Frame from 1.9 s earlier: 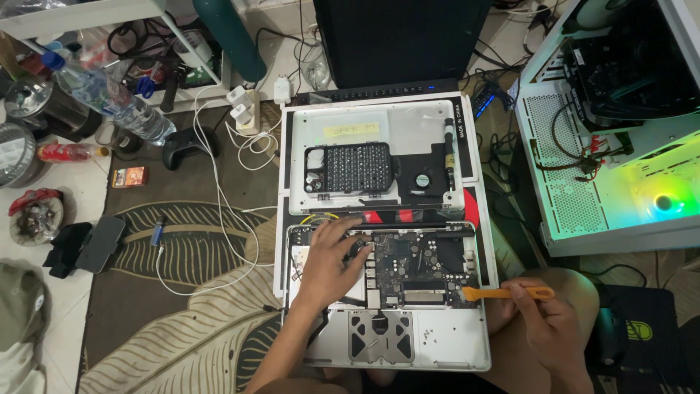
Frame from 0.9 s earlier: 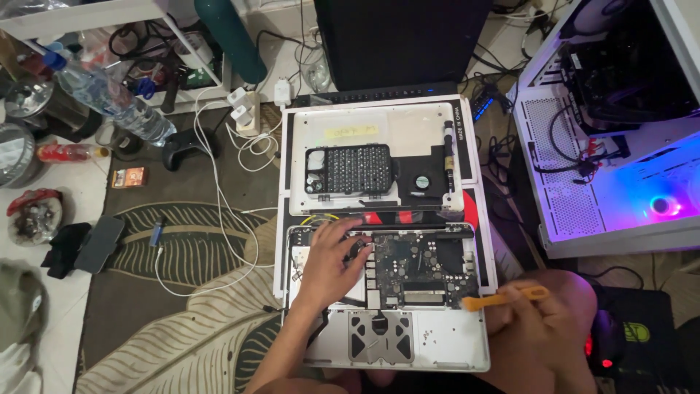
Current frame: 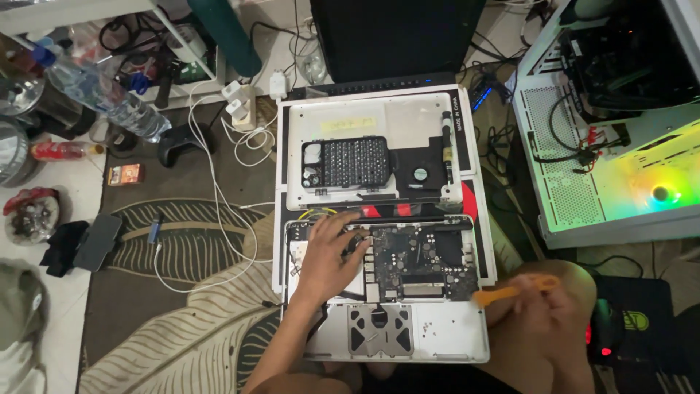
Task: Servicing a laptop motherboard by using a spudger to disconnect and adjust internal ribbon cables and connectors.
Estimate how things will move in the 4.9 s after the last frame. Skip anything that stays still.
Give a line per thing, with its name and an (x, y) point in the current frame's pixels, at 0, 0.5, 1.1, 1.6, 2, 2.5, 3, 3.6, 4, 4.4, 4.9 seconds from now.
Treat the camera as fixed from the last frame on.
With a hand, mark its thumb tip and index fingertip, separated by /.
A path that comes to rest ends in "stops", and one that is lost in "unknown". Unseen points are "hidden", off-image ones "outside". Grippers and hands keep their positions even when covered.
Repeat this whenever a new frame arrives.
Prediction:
small orange-handled brush: (512, 291) (509, 289) (515, 281) (480, 273) stops
right hand: (527, 286)/(516, 286) (526, 288)/(515, 295) (528, 278)/(517, 278) (493, 275)/(484, 268) (482, 276)/(473, 268) stops

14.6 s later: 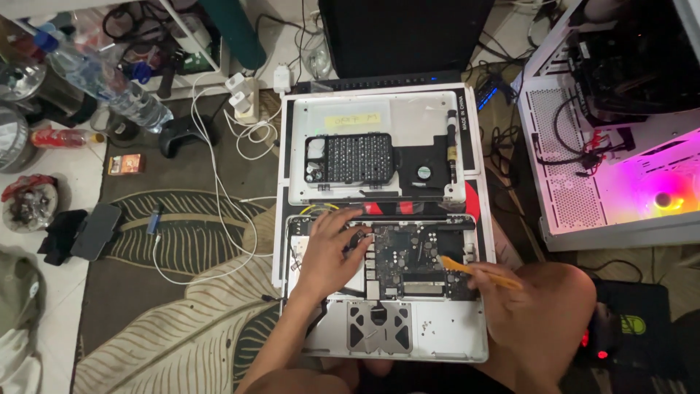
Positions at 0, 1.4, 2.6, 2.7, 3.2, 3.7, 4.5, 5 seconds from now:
small orange-handled brush: (479, 274) (402, 276) (415, 272) (406, 265) (419, 254) (415, 261) stops
right hand: (485, 277)/(478, 275) (405, 289)/(394, 281) (415, 264)/(408, 275) (411, 264)/(404, 271) (423, 258)/(411, 262) (419, 261)/(408, 262) (419, 255)/(408, 256) (414, 258)/(401, 259)

